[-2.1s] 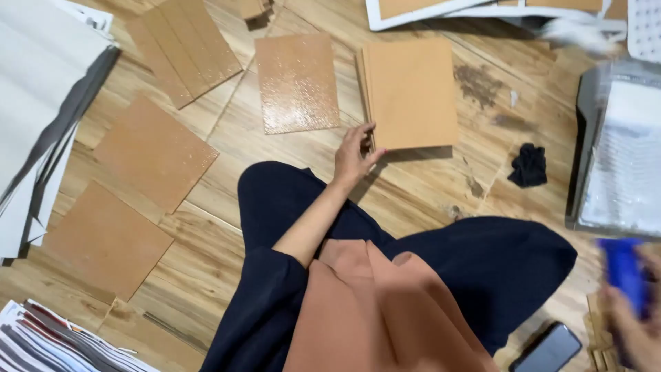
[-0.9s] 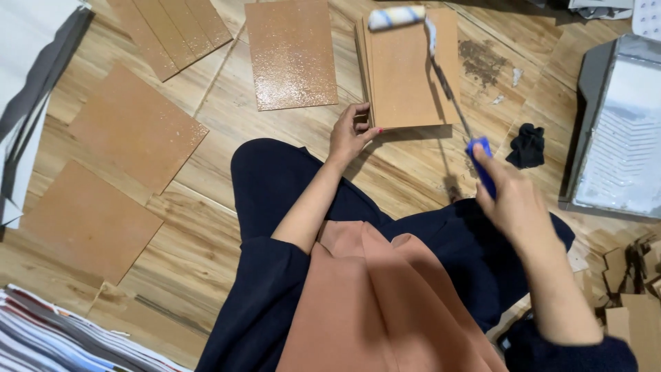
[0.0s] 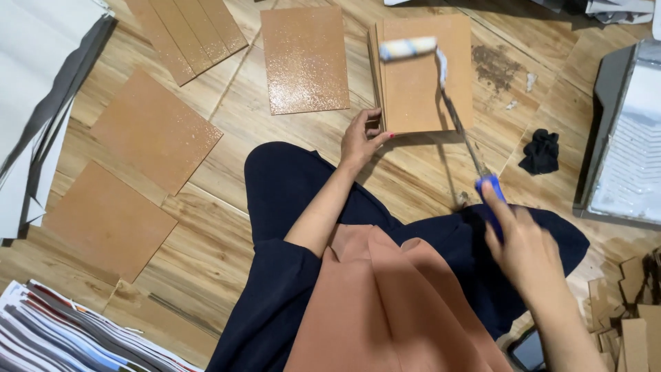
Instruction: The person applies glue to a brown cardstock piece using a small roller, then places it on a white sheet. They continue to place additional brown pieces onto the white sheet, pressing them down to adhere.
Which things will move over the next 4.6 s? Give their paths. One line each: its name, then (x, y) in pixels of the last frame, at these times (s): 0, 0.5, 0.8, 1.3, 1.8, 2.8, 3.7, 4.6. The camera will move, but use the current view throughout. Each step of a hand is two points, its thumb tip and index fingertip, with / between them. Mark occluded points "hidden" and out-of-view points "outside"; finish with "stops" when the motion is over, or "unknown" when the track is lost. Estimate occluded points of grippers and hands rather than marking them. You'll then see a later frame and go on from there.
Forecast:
small paint roller with blue handle: (463, 136) (467, 171) (481, 222) (509, 188) (512, 190) (510, 113) (506, 124) (512, 218)
left hand: (393, 132)/(381, 112) (339, 116)/(341, 108) (339, 113)/(342, 108) (371, 126)/(369, 116) (382, 133)/(373, 115) stops
right hand: (487, 230)/(487, 182) (493, 260)/(492, 215) (515, 331)/(512, 282) (517, 275)/(524, 232) (517, 283)/(522, 238) (511, 202)/(519, 159) (508, 209)/(513, 166) (535, 326)/(531, 274)

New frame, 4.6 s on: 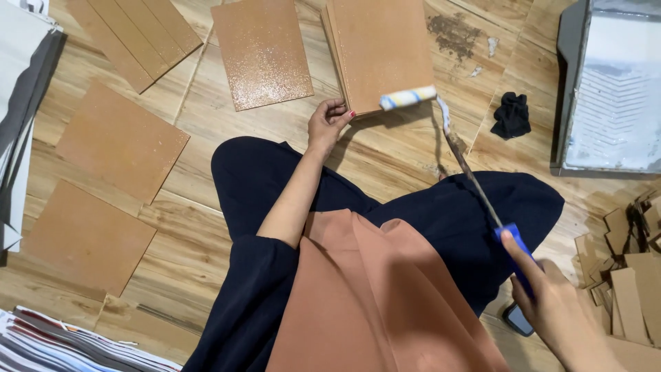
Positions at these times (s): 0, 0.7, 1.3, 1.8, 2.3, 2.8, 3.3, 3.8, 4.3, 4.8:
small paint roller with blue handle: (473, 180) (477, 114) (488, 141) (646, 188) (572, 234) stops
brown cardstock piece: (382, 54) (382, 54) (382, 54) (382, 54) (382, 54) (381, 47) (380, 50) (375, 78) (449, 40) (390, 23)
left hand: (352, 114)/(342, 101) (353, 114)/(342, 100) (353, 116)/(342, 101) (348, 113)/(340, 100) (338, 102)/(334, 85) (349, 111)/(340, 89) (354, 123)/(343, 100) (337, 136)/(334, 123) (399, 104)/(396, 90) (341, 96)/(337, 80)
right hand: (516, 286)/(506, 235) (505, 212)/(503, 167) (520, 239)/(515, 187) (613, 250)/(644, 239) (525, 131)/(519, 119) (460, 93)/(452, 93) (440, 97)/(433, 100) (441, 120)/(433, 124) (509, 103)/(504, 104) (482, 94)/(466, 91)

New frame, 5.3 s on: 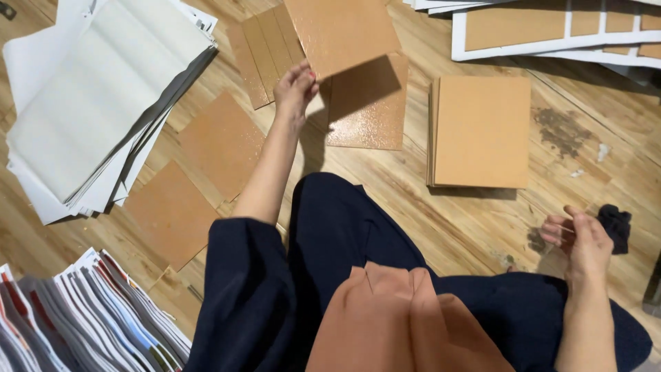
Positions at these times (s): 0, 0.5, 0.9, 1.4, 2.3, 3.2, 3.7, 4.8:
stack of brown cardstock: (480, 131) (480, 131) (480, 131) (491, 148) (285, 289) (197, 337) (231, 332) hidden
left hand: (312, 74)/(308, 64) (323, 38)/(319, 28) (416, 119)/(410, 119) (448, 165)/(424, 166) (305, 273)/(300, 229) (197, 365)/(195, 321) (193, 340)/(180, 317) (175, 90)/(163, 87)
right hand: (576, 213)/(566, 212) (577, 204)/(568, 206) (537, 182)/(530, 179) (499, 184)/(504, 186) (417, 241)/(410, 227) (257, 334)/(275, 346) (389, 243)/(371, 237) (476, 238)/(481, 236)

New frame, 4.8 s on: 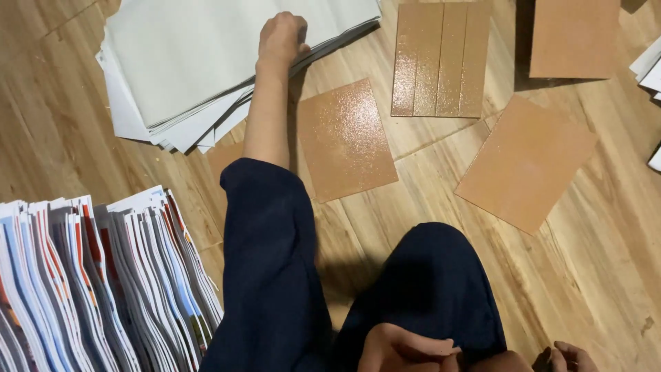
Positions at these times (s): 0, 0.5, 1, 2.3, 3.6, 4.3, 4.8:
large white sheet: (217, 41) (215, 45) (271, 36) (586, 297) (630, 322) (630, 306) (630, 306)
glossy brown cardstock piece: (527, 163) (527, 163) (527, 163) (527, 163) (527, 163) (527, 163) (495, 144)
left hand: (306, 47)/(297, 40) (289, 45)/(296, 48) outside (561, 268)/(583, 258) (565, 264)/(593, 245) (535, 235)/(553, 212) (461, 145)/(439, 131)
right hand: (554, 347)/(557, 344) (545, 344)/(543, 352) (563, 346)/(558, 342) outside outside (647, 350)/outside (535, 212)/(531, 206)

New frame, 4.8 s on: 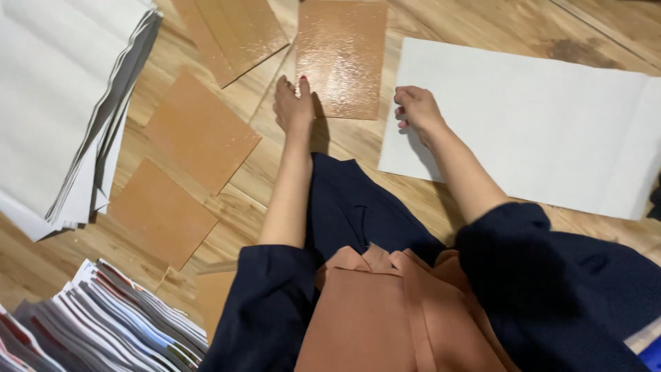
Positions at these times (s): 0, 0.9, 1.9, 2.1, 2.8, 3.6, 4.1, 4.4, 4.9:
glossy brown cardstock piece: (340, 59) (390, 69) (546, 143) (482, 103) (459, 105) (452, 107) stops
left hand: (303, 79)/(284, 78) (332, 106)/(336, 100) (451, 172)/(461, 176) (400, 117)/(412, 125) (405, 121)/(401, 118) stops
right hand: (398, 96)/(396, 92) (445, 104)/(445, 104) (496, 143)/(494, 147) (526, 140)/(529, 147) (498, 135)/(501, 136) (492, 130)/(495, 132) stops

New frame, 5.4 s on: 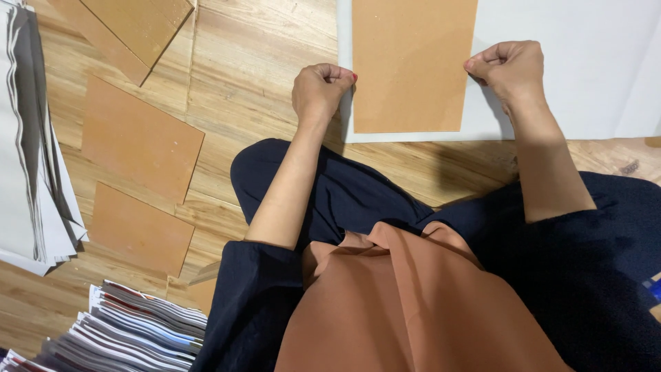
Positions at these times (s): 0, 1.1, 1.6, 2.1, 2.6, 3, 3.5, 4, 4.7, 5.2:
left hand: (354, 76)/(351, 81) (353, 76)/(351, 82) (354, 76)/(352, 82) (354, 77)/(352, 82) (352, 78)/(351, 83) (352, 79)/(343, 44) (354, 56)/(379, 1) (380, 104)/(421, 45) (304, 107)/(332, 39) (271, 105)/(256, 71)
right hand: (464, 63)/(470, 65) (463, 64)/(470, 67) (463, 63)/(474, 69) (464, 66)/(475, 72) (464, 67)/(474, 73) (466, 67)/(478, 65) (462, 64)/outside (459, 78)/outside (382, 111)/(353, 32) (392, 111)/(398, 53)

